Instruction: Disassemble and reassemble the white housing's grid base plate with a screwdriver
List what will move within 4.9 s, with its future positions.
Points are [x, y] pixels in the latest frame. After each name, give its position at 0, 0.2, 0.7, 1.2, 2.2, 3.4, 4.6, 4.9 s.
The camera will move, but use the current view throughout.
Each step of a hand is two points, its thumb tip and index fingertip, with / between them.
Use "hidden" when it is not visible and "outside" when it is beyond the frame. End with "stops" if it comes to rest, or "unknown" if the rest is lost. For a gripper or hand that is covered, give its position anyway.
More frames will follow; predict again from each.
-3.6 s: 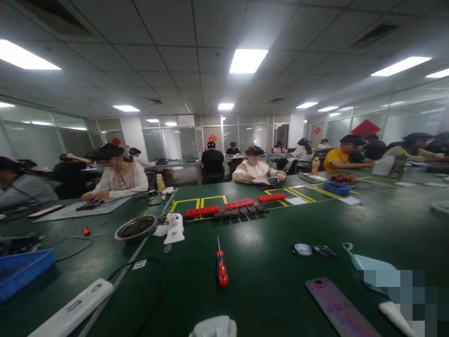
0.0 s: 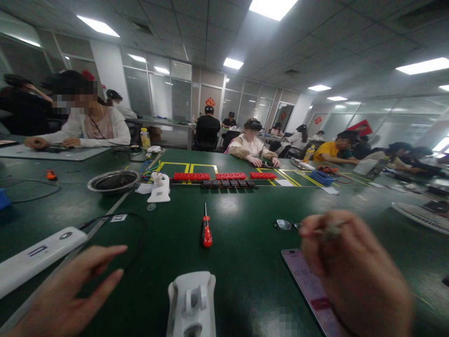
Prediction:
white clamp housing with grid base: [192, 314] [192, 314] [192, 314] [192, 314] [176, 300] outside [185, 297] [186, 300]
white forked hinge bracket: [196, 299] [196, 299] [196, 299] [196, 299] [184, 244] [189, 270] hidden hidden
round metal washer: [333, 229] [321, 239] [293, 262] [266, 285] [181, 271] hidden hidden hidden

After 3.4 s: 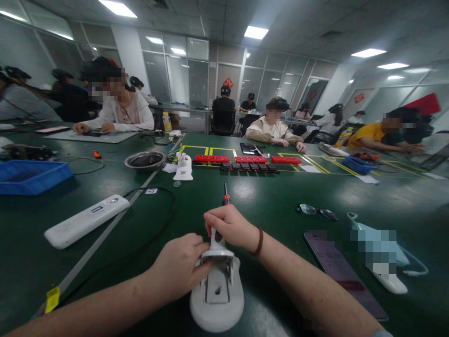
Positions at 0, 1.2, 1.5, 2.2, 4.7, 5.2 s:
white clamp housing with grid base: [217, 286] [213, 256] stops
red and black screwdriver: [227, 197] [227, 197] [227, 200] [340, 140] hidden [369, 197]
small metal screw: hidden hidden hidden [185, 140] [209, 181] [214, 189]
left hand: [210, 260]/[207, 261] [199, 226]/[196, 243] [185, 227]/[185, 218] [176, 155]/[184, 148] [204, 177]/[211, 164] [208, 176]/[220, 164]
right hand: [204, 216]/[210, 235] [229, 201]/[230, 198] [224, 210]/[228, 198] [333, 143]/[314, 119] unknown

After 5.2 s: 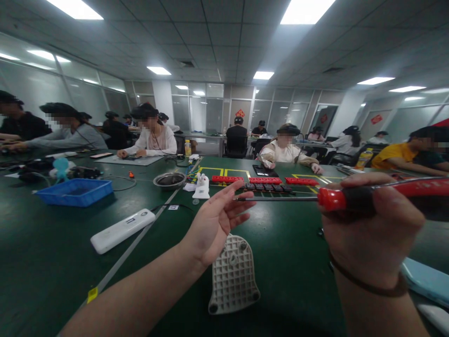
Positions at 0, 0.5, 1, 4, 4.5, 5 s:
white clamp housing with grid base: [234, 275] [234, 275] hidden [256, 243] [254, 235] [250, 238]
red and black screwdriver: [354, 199] [378, 196] [404, 192] [355, 242] [347, 211] [368, 173]
white forked hinge bracket: hidden hidden hidden [226, 210] [234, 208] [240, 206]
small metal screw: [239, 198] hidden hidden [264, 221] [259, 211] hidden
left hand: [233, 190]/[241, 181] [210, 187]/[212, 182] unknown

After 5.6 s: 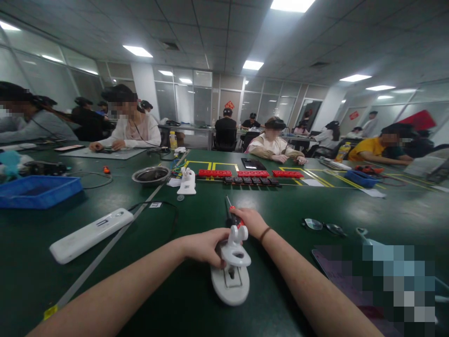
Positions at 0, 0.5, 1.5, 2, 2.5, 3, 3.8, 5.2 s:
white clamp housing with grid base: [232, 271] [228, 278] [227, 277] [224, 269] [222, 233] [227, 210] [225, 227] [218, 248]
red and black screwdriver: [233, 215] [257, 219] stops
white forked hinge bracket: [238, 234] [232, 243] [265, 214] [270, 219] [278, 228] stops
left hand: [223, 270]/[242, 241] [216, 280]/[240, 246] [210, 277]/[238, 241] [218, 272]/[235, 234] [218, 230]/[223, 199] [209, 213]/[226, 214] [198, 212]/[203, 212] [214, 212]/[218, 208]
right hand: [237, 220]/[229, 212] [228, 204]/[216, 211] [259, 205]/[264, 212] [246, 194]/[245, 202] [223, 205]/[219, 211] [235, 195]/[241, 189] [232, 204]/[229, 205] [220, 212]/[217, 214]

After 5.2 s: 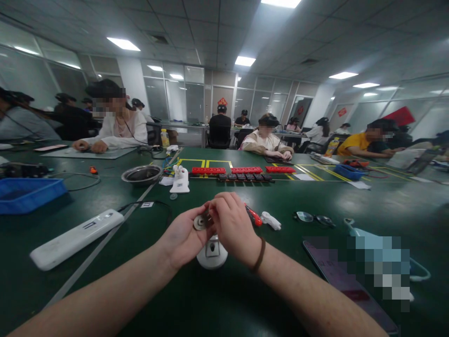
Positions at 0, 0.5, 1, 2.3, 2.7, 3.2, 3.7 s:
white forked hinge bracket: [271, 221] [271, 221] [271, 221] [272, 219] [267, 195] [218, 209] [214, 217]
round metal washer: [199, 223] [205, 228] [205, 238] [197, 218] [187, 213] [191, 222] [192, 222]
left hand: [207, 208]/[210, 204] [208, 214]/[214, 212] [218, 214]/[211, 228] [207, 206]/[209, 206] [195, 204]/[191, 205] [200, 208]/[197, 213] [201, 212]/[203, 210]
right hand: [212, 208]/[209, 210] [218, 201]/[215, 210] [210, 211]/[216, 224] [264, 221]/[268, 217] [261, 196]/[268, 197] [211, 213]/[214, 206] [210, 224]/[211, 217]

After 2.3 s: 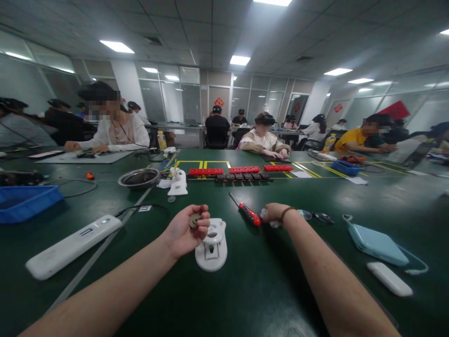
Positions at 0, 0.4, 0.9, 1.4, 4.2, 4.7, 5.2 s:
white forked hinge bracket: [270, 218] [265, 195] [216, 211] [212, 219] hidden [213, 217] [213, 217]
round metal washer: [194, 221] [184, 216] [189, 224] [190, 224] hidden [197, 230] [218, 203]
left hand: [204, 208]/[205, 208] [192, 206]/[188, 207] [198, 210]/[195, 215] [199, 214]/[201, 212] [194, 211]/[200, 210] unknown
right hand: [263, 220]/[266, 216] [258, 196]/[265, 196] [208, 215]/[211, 208] [208, 226]/[209, 219] [194, 231]/[185, 224] [205, 232]/[196, 228] [223, 209]/[216, 193]

